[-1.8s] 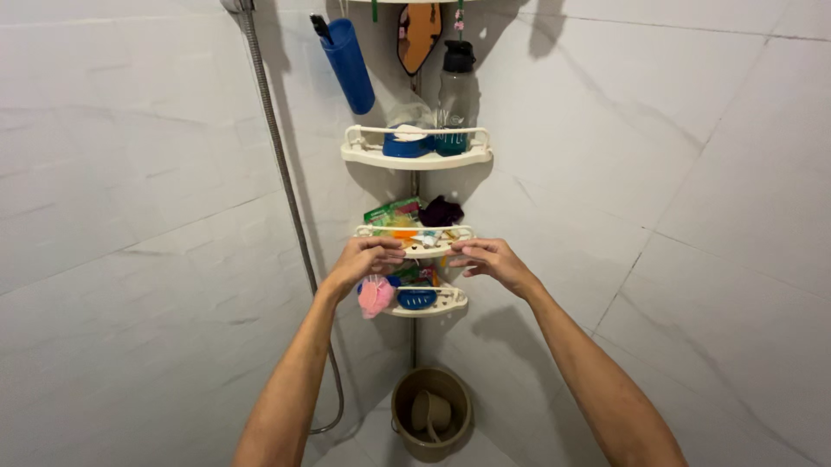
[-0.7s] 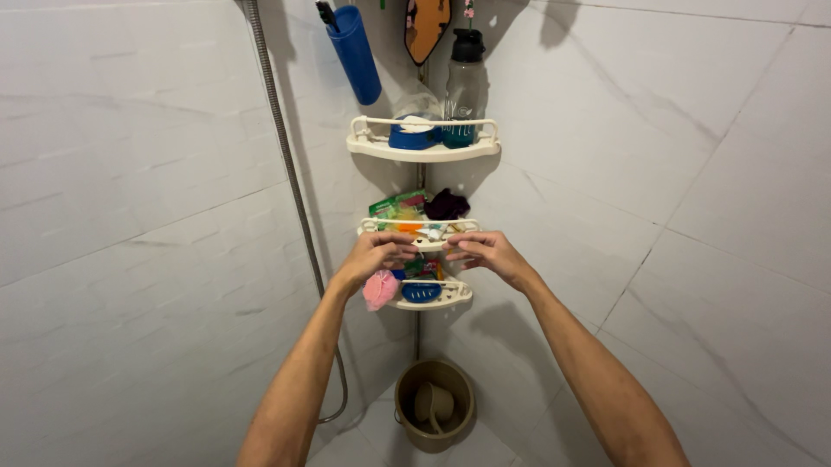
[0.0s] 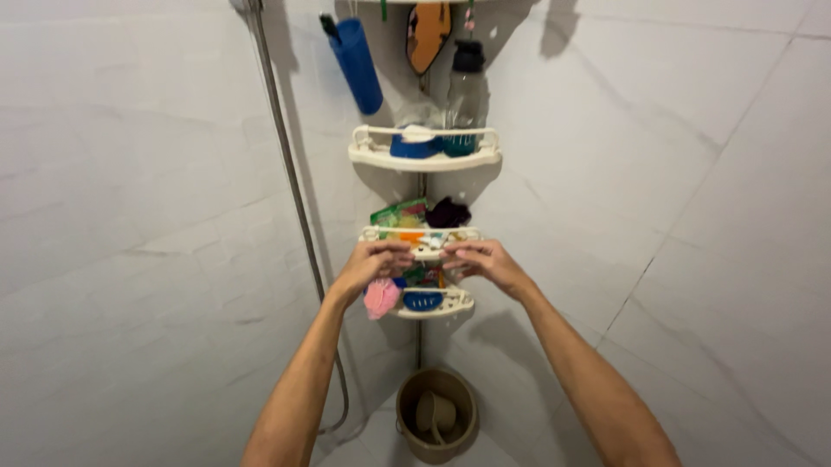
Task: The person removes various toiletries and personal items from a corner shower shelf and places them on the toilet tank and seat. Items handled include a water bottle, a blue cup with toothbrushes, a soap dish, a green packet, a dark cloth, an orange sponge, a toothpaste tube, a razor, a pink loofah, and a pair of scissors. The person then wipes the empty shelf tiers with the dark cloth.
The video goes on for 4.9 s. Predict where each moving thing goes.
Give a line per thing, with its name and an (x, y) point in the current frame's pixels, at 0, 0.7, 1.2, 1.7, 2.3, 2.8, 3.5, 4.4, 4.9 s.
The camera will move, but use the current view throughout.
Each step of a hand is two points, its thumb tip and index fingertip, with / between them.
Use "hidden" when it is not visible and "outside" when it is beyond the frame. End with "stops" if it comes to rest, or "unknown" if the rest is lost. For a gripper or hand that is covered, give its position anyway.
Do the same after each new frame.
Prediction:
clear water bottle with black cap: (464, 100) (464, 100) (464, 100) (458, 81) (465, 52) (412, 88) outside outside outside
left hand: (391, 255)/(408, 247) (383, 238)/(399, 230) (399, 155)/(402, 147) (457, 106)/(423, 66) (463, 85)/(437, 54) (423, 116)/(388, 74) (149, 453)/(99, 424) outside outside
right hand: (461, 252)/(448, 248) (464, 237)/(450, 233) (497, 128)/(491, 122) (460, 91)/(481, 70) (451, 66)/(465, 38) (403, 106)/(411, 63) (141, 447)/(138, 399) outside outside

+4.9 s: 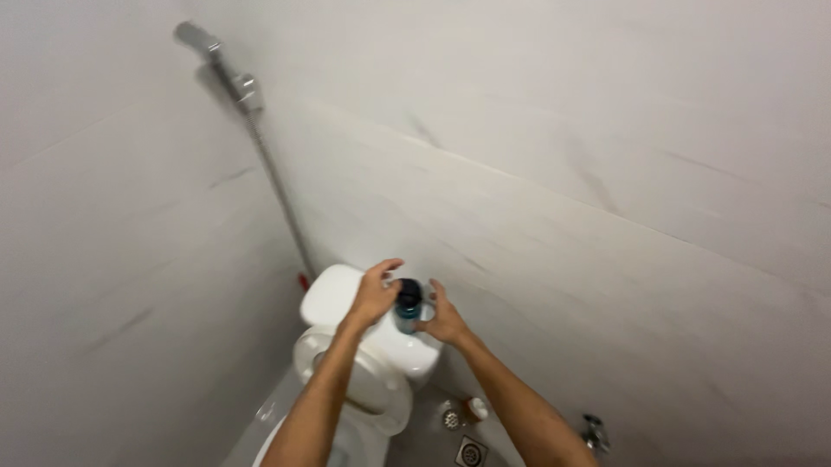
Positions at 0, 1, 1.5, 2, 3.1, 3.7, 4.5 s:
blue cup with toothbrushes: hidden hidden hidden hidden hidden (509, 301) (382, 282)
left hand: (396, 283)/(400, 263) outside outside outside unknown
right hand: (413, 328)/(435, 280) outside unknown

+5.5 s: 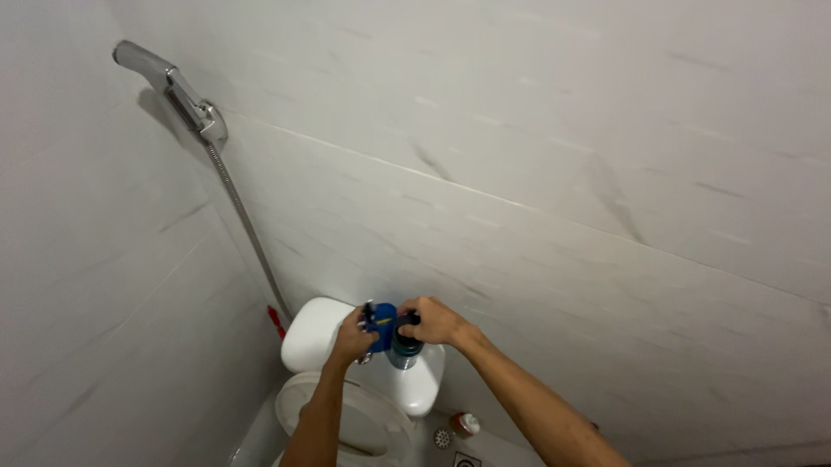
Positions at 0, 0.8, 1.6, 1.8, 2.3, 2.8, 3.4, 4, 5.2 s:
clear water bottle with black cap: (406, 345) (408, 351) (421, 354) (421, 354) (421, 354) hidden hidden hidden hidden
blue cup with toothbrushes: (382, 327) (382, 333) (394, 330) (397, 329) (403, 333) hidden hidden hidden hidden
left hand: (377, 333)/(373, 306) (365, 309)/(361, 282) (385, 323)/(376, 308) (388, 321)/(392, 315) (371, 293)/(372, 294) (750, 222)/(757, 217) outside outside outside
right hand: (404, 330)/(400, 314) (410, 335)/(405, 312) (418, 313)/(423, 303) (413, 310)/(417, 315) (428, 310)/(434, 309) (644, 275)/(635, 253) outside unknown

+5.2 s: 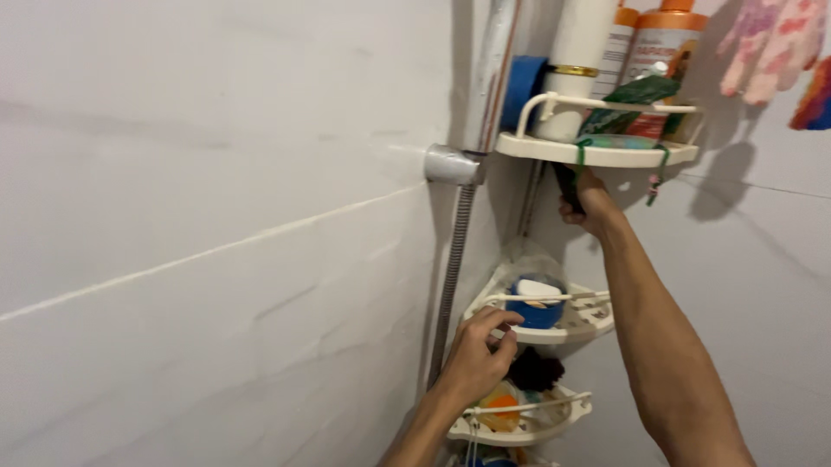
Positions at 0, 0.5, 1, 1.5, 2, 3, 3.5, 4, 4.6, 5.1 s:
orange-backed hand mirror: (569, 187) (578, 187) (578, 193) (562, 187) (529, 196) stops
blue soap dish with soap and plastic wrap: (535, 302) (535, 302) (535, 302) (535, 302) (535, 302) (516, 284) (505, 281) (506, 279) (514, 253) (522, 293)
left hand: (513, 334)/(522, 321) (510, 329)/(519, 317) (508, 332)/(514, 320) (533, 312)/(536, 296) (509, 311)/(510, 292) (521, 272)/(499, 275) (503, 280)/(488, 269) (482, 271)/(478, 268) (520, 273)/(496, 237) (524, 322)/(472, 259)
right hand: (571, 156)/(566, 182) (577, 167)/(578, 188) (583, 175)/(581, 176) (565, 184)/(564, 190) (533, 218)/(550, 197) (530, 251)/(533, 273) (527, 257)/(525, 271) (524, 243)/(517, 255) (527, 241)/(517, 250) (542, 274)/(529, 277)

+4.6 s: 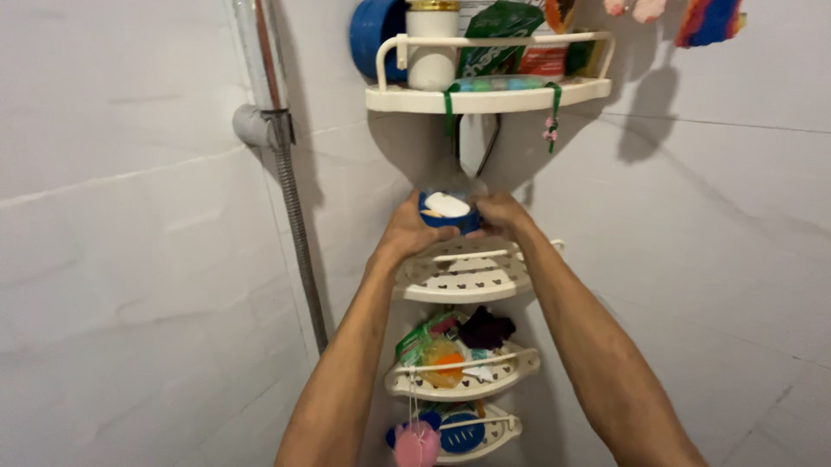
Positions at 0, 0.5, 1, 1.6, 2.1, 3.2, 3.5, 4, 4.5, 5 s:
blue soap dish with soap and plastic wrap: (449, 213) (432, 258) outside outside outside outside outside stops
left hand: (451, 234)/(429, 198) (439, 290)/(384, 229) outside unknown
right hand: (471, 195)/(465, 206) (461, 235)/(454, 239) outside/(346, 466) outside unknown

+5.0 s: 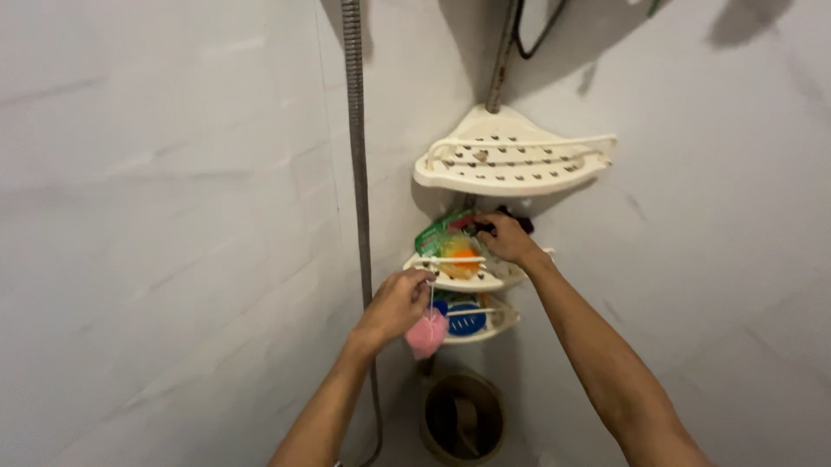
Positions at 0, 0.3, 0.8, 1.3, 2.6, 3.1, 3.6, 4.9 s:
green and pink packet: (445, 231) (445, 231) (445, 231) (467, 238) (403, 258) outside outside outside
dark purple cloth: (517, 222) (517, 222) (495, 243) (504, 236) (457, 254) outside outside outside
left hand: (426, 291)/(432, 281) (437, 257)/(443, 247) (451, 236)/(449, 207) (451, 239)/(457, 231) (379, 313)/(372, 297) outside outside outside
right hand: (481, 237)/(474, 222) (462, 233)/(458, 224) (488, 220)/(485, 208) (498, 230)/(497, 207) (465, 234)/(455, 232) outside outside outside

